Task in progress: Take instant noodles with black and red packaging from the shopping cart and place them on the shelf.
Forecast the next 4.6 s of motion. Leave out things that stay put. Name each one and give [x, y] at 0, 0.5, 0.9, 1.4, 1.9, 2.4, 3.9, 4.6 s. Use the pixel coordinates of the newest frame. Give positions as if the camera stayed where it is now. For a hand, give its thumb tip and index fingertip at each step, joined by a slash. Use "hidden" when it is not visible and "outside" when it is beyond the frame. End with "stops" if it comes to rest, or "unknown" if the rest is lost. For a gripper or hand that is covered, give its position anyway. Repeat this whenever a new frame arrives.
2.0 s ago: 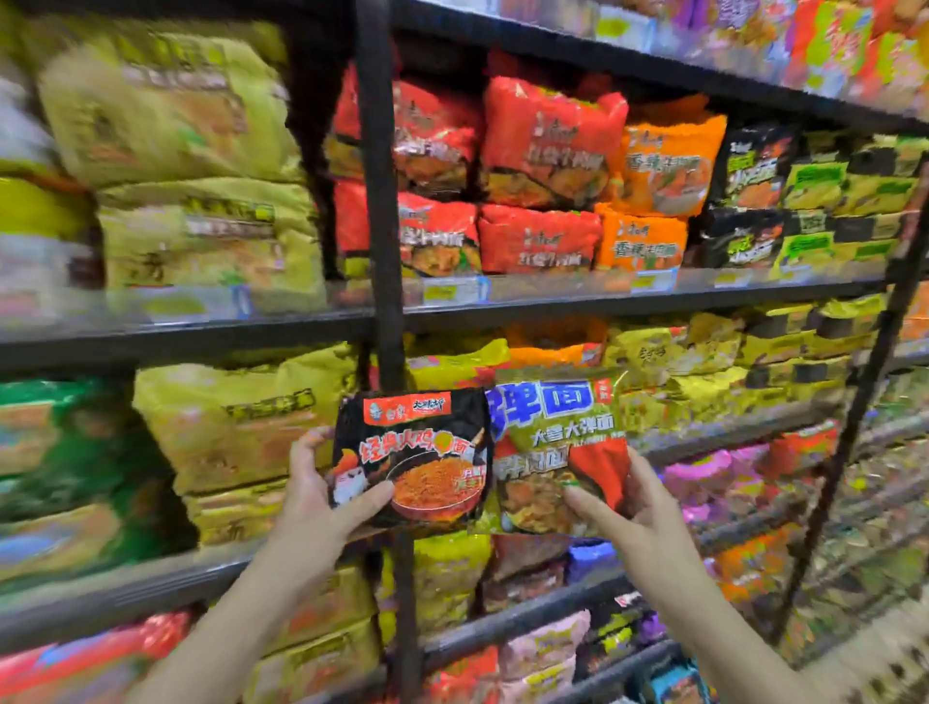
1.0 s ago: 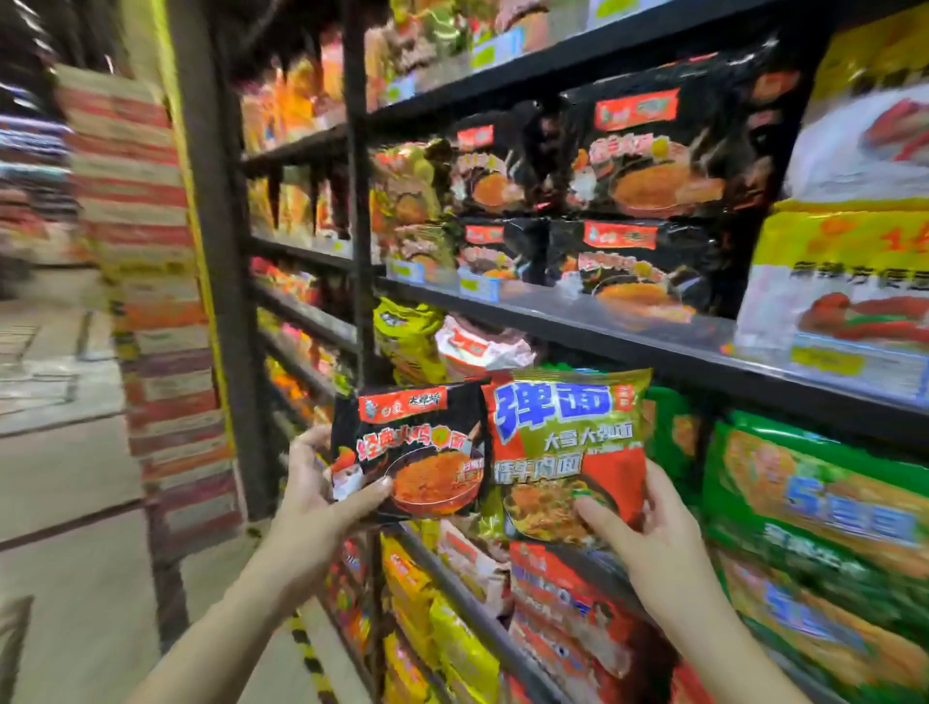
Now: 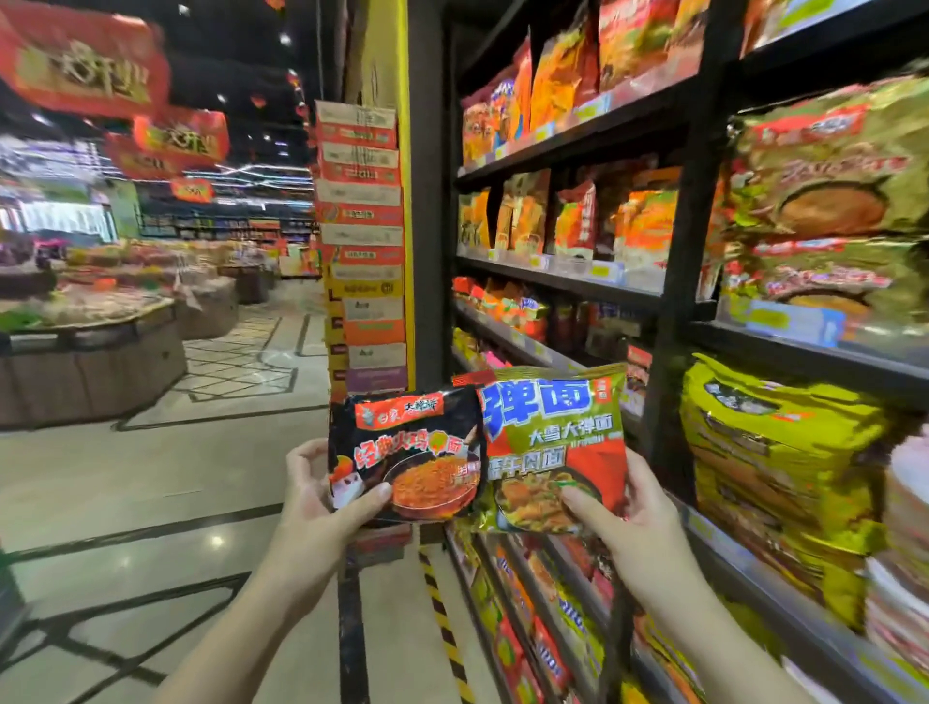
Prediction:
black instant noodle packet: [406, 457] [381, 360] [408, 319] [431, 302] [451, 292] [462, 286] [483, 295] [495, 317]
red and green instant noodle packet: [552, 449] [479, 376] [482, 333] [502, 326] [538, 320] [551, 317] [544, 322] [541, 320]
left hand: [398, 494]/[339, 438] [375, 385]/[345, 361] [401, 338]/[380, 321] [429, 318]/[418, 306] [447, 302]/[451, 295] [454, 298]/[466, 290] [476, 306]/[484, 291] [489, 329]/[499, 310]
right hand: [564, 492]/[587, 442] [473, 389]/[489, 364] [475, 340]/[486, 324] [477, 327]/[494, 317] [504, 324]/[522, 313] [524, 321]/[536, 308] [505, 314]/[541, 306] [491, 326]/[498, 322]

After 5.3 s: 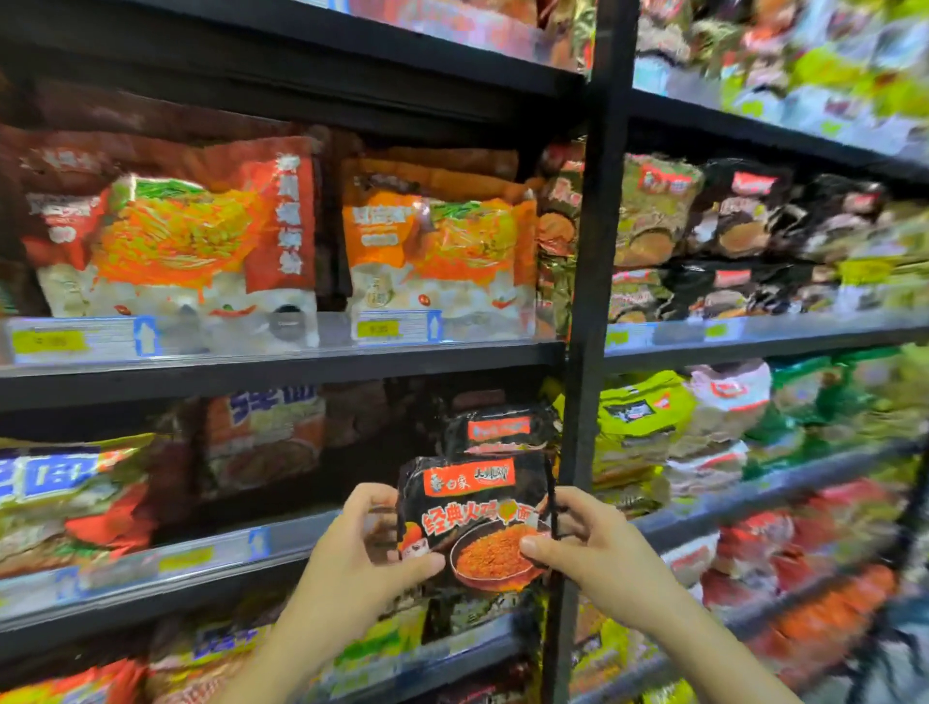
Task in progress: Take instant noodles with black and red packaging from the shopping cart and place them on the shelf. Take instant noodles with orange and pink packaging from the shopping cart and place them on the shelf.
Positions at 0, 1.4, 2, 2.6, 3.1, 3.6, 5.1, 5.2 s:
black instant noodle packet: [475, 523] [483, 431] [500, 443] [528, 454] [528, 454] hidden hidden hidden
left hand: [442, 568]/[412, 515] [463, 456]/[431, 441] [473, 493]/[442, 428] [542, 584]/[468, 489] [800, 615]/[719, 502] outside/[922, 560] outside outside
right hand: [520, 547]/[522, 514] [513, 469]/[509, 428] [504, 484]/[515, 444] [598, 567]/[574, 472] [844, 604]/[822, 511] outside outside outside

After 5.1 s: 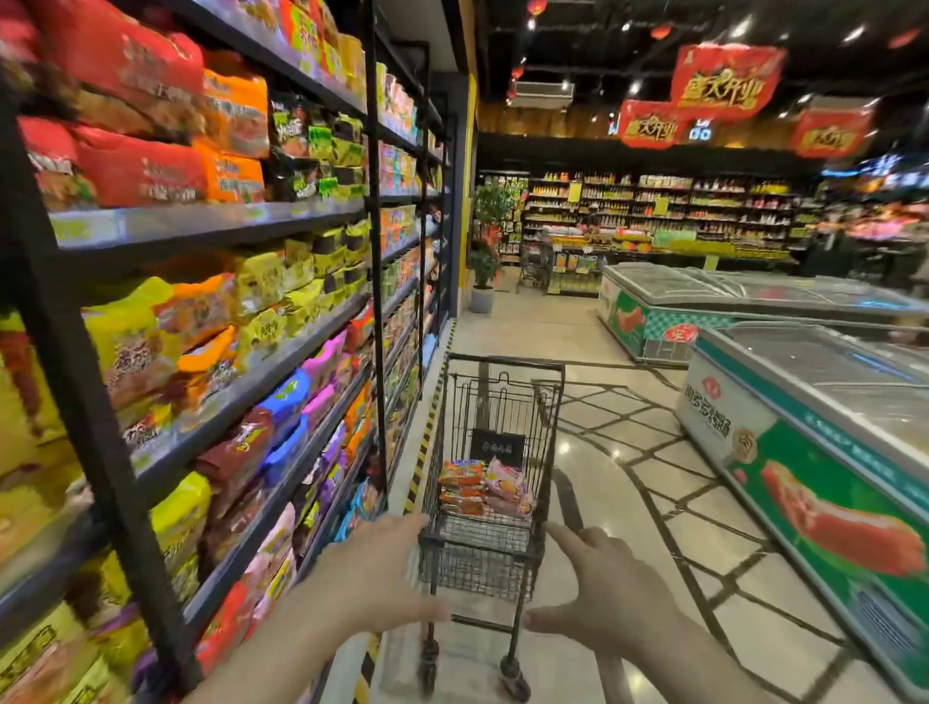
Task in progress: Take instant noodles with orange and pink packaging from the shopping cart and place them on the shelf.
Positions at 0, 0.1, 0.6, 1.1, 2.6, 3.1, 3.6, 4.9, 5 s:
orange and green instant noodle packet: [463, 475] [463, 475] [463, 475] [463, 475] [465, 473] [467, 470] [469, 465] [454, 325] [441, 320]
pink instant noodle packet: [505, 482] [505, 482] [505, 482] [505, 482] [506, 485] [507, 482] [510, 477] [503, 327] [492, 319]
left hand: [458, 607]/[431, 504] [456, 560]/[432, 478] [469, 439]/[450, 404] [476, 407]/[466, 393] [464, 476]/[448, 471] [474, 474]/[453, 468] [466, 464]/[459, 462] [442, 332]/[436, 318] [428, 329]/[421, 315]
right hand: [512, 617]/[541, 511] [502, 571]/[531, 488] [498, 438]/[514, 400] [497, 412]/[511, 392] [499, 478]/[516, 484] [496, 476]/[516, 481] [501, 465]/[514, 476] [503, 327]/[512, 315] [493, 320]/[501, 307]

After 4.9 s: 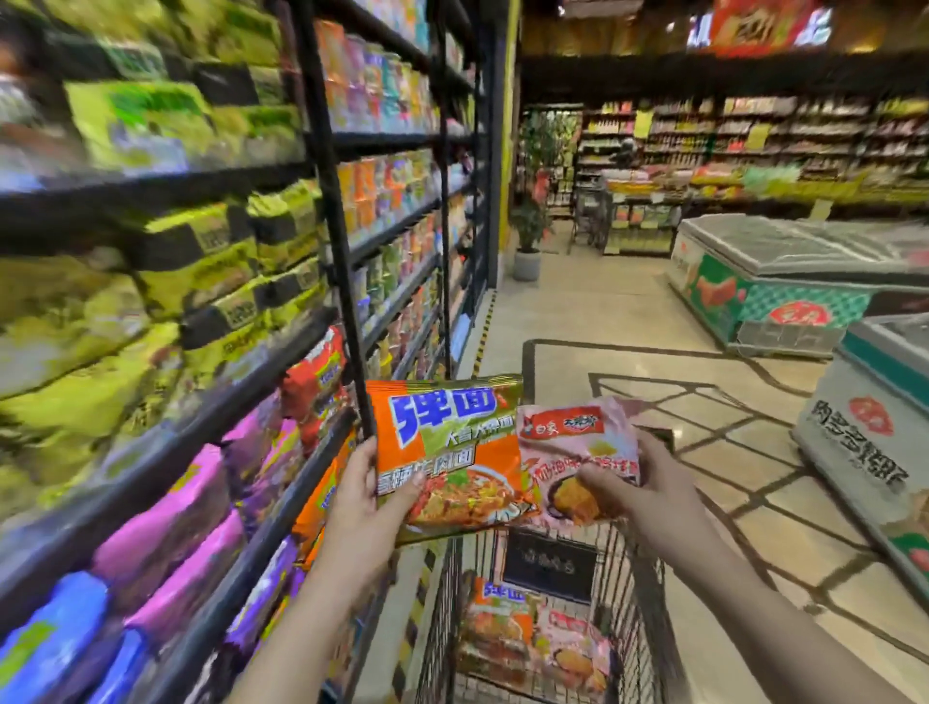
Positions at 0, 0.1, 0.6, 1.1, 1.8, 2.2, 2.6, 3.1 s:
orange and green instant noodle packet: [449, 456] [406, 465] outside hidden hidden hidden hidden hidden
pink instant noodle packet: [579, 462] [553, 459] [227, 599] hidden hidden hidden hidden hidden
left hand: [417, 481]/[402, 442] [370, 498]/[350, 458] outside unknown
right hand: [581, 468]/[604, 434] [556, 467]/[579, 428] [225, 642]/[245, 540] unknown

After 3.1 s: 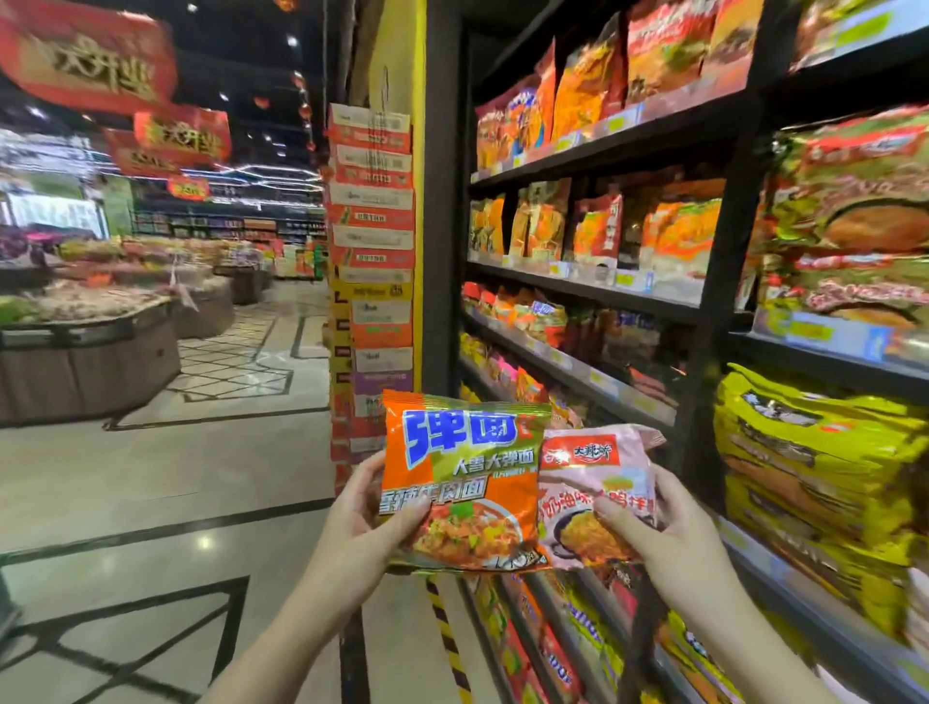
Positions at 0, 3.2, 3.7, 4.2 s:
orange and green instant noodle packet: [463, 483] hidden [569, 332] [569, 332]
pink instant noodle packet: [597, 495] hidden hidden [591, 337]

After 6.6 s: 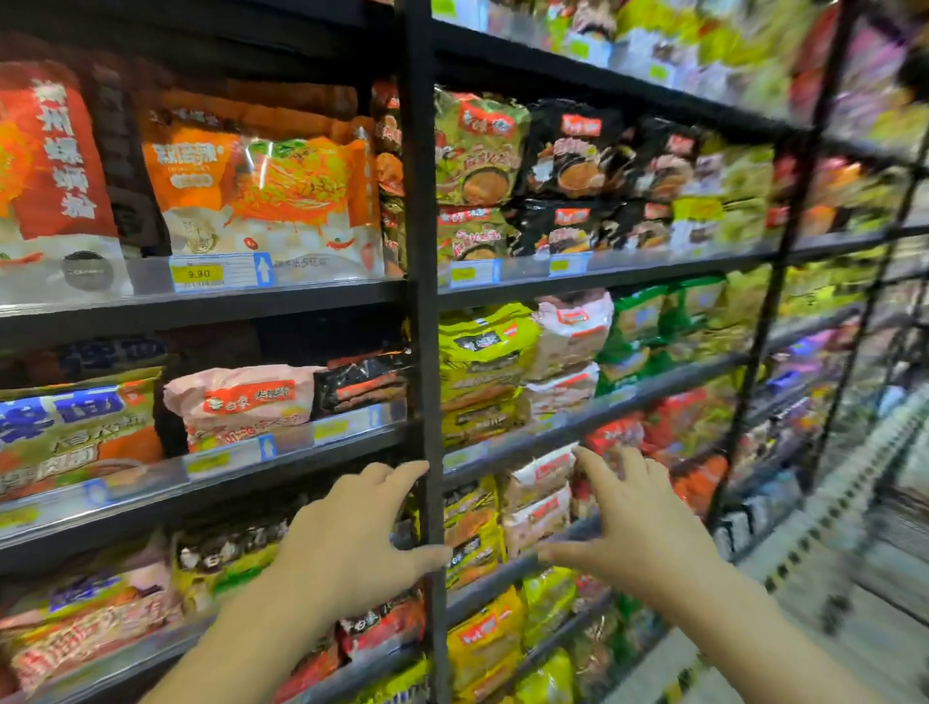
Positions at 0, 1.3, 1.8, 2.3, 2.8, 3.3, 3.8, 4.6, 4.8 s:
left hand: [458, 544]/[433, 445] outside outside outside outside outside outside outside outside
right hand: [531, 542]/[571, 437] outside outside outside outside outside outside outside outside

